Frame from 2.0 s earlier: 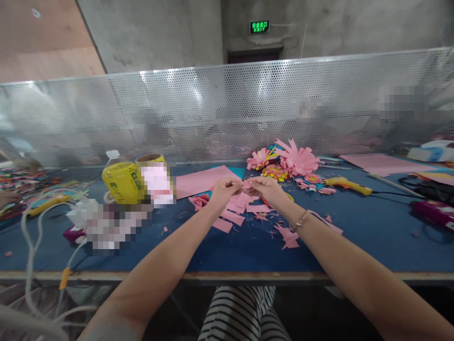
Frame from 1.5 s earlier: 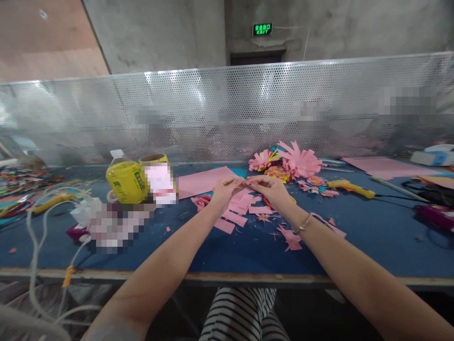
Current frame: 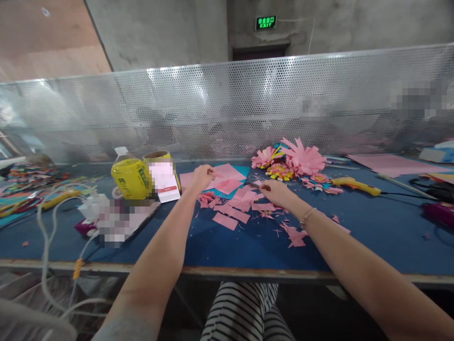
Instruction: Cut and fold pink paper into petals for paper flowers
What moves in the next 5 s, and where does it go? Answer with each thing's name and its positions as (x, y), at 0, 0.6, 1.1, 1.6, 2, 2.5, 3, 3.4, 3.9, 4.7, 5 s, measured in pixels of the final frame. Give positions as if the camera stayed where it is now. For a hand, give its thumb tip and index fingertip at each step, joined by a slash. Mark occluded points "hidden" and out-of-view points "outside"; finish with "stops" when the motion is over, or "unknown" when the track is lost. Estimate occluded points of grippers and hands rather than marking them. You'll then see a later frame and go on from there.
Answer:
pink paper square: (243, 197) (243, 197) (243, 197) (244, 194) (249, 197) (238, 177) (244, 174) (245, 175) (244, 173) (256, 171) (252, 184)
left hand: (215, 175)/(216, 175) (208, 188)/(210, 191) (221, 185)/(226, 185) (242, 206)/(243, 199) (241, 203)/(244, 190) (232, 177)/(233, 178) (241, 177)/(240, 177) (243, 178)/(241, 177) (248, 178)/(247, 174) (251, 182)/(253, 175) (243, 176)/(243, 177)
right hand: (263, 190)/(260, 192) (257, 207)/(258, 207) (254, 200)/(251, 196) (254, 197)/(254, 199) (264, 187)/(258, 183) (264, 186)/(260, 179) (256, 184)/(255, 182) (257, 183)/(256, 183) (252, 189)/(245, 181) (259, 180)/(256, 181) (259, 183)/(255, 182)

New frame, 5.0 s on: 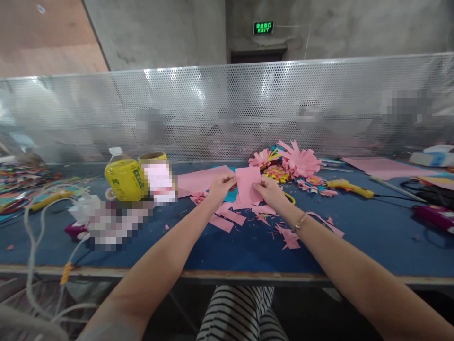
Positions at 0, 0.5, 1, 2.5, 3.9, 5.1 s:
pink paper square: (248, 186) (247, 185) (240, 186) (249, 191) (237, 189) (239, 187)
right hand: (255, 185)/(251, 184) (255, 185)/(250, 171) (250, 191)/(236, 181) (255, 181)/(258, 188) (249, 196)/(232, 188) (251, 193)/(236, 186)

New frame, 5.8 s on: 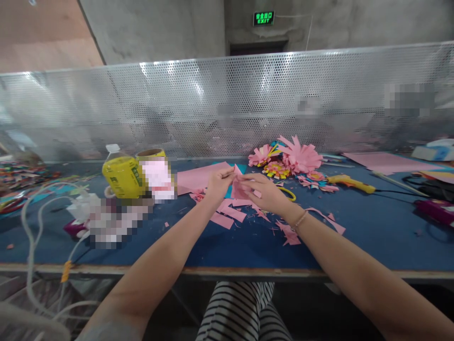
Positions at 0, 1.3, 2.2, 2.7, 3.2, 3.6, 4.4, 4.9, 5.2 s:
pink paper square: (240, 184) (248, 190) (251, 188) (250, 184) (249, 181) stops
left hand: (238, 175)/(238, 169) (249, 183)/(251, 179) (249, 184)/(251, 181) (252, 184)/(246, 177) (246, 178)/(242, 180) (242, 176)/(239, 173) (240, 175)/(240, 173) stops
right hand: (248, 190)/(238, 184) (253, 176)/(250, 175) (258, 174)/(258, 174) (261, 170)/(258, 170) (263, 168)/(262, 166) stops

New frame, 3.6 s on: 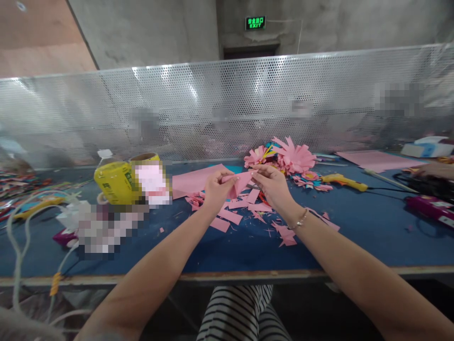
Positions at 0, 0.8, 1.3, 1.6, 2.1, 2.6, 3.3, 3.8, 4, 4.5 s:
right hand: (253, 174)/(253, 168) (253, 175)/(253, 168) (254, 173)/(255, 169) (255, 172)/(254, 168) (245, 180)/(247, 182) (239, 187)/(242, 187) (235, 198)/(237, 190) (246, 180)/(252, 183) (246, 182)/(248, 181) (252, 174)/(252, 176)

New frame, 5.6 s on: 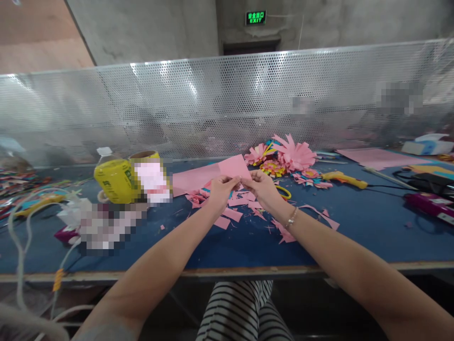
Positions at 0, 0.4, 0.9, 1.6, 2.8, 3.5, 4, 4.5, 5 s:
pink paper square: (233, 170) (233, 169) (239, 174) (238, 174) (236, 170) (222, 163) (219, 159) (225, 160) (225, 161)
scissors with red and yellow handles: (281, 191) (281, 191) (281, 191) (281, 191) (267, 195) (265, 180) (255, 185) (251, 184) (250, 184)
left hand: (241, 177)/(238, 182) (240, 176)/(235, 181) (244, 179)/(237, 185) (238, 176)/(235, 184) (231, 175)/(230, 176) (224, 172)/(223, 174) (220, 167)/(221, 171) (228, 168)/(225, 173) (228, 170)/(226, 173)
right hand: (243, 179)/(246, 177) (242, 182)/(245, 178) (248, 175)/(249, 178) (246, 176)/(248, 179) (259, 184)/(258, 181) (263, 181)/(269, 182) (246, 188)/(255, 189) (244, 187)/(249, 191) (242, 188)/(246, 192)

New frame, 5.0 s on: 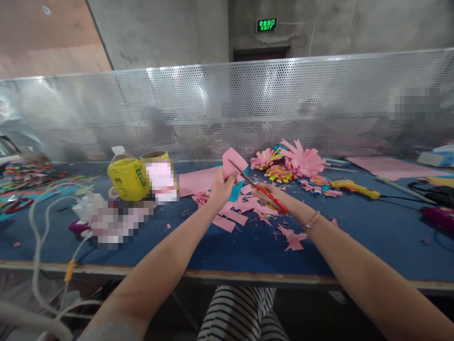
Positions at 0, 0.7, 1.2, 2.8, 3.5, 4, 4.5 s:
pink paper square: (233, 164) (235, 166) (237, 168) (243, 171) (242, 171) (244, 173) (241, 177)
left hand: (236, 172)/(234, 176) (233, 170)/(234, 180) (235, 171)/(235, 181) (242, 177)/(238, 186) (241, 175)/(238, 186) (244, 179)/(241, 188) (243, 179)/(241, 187)

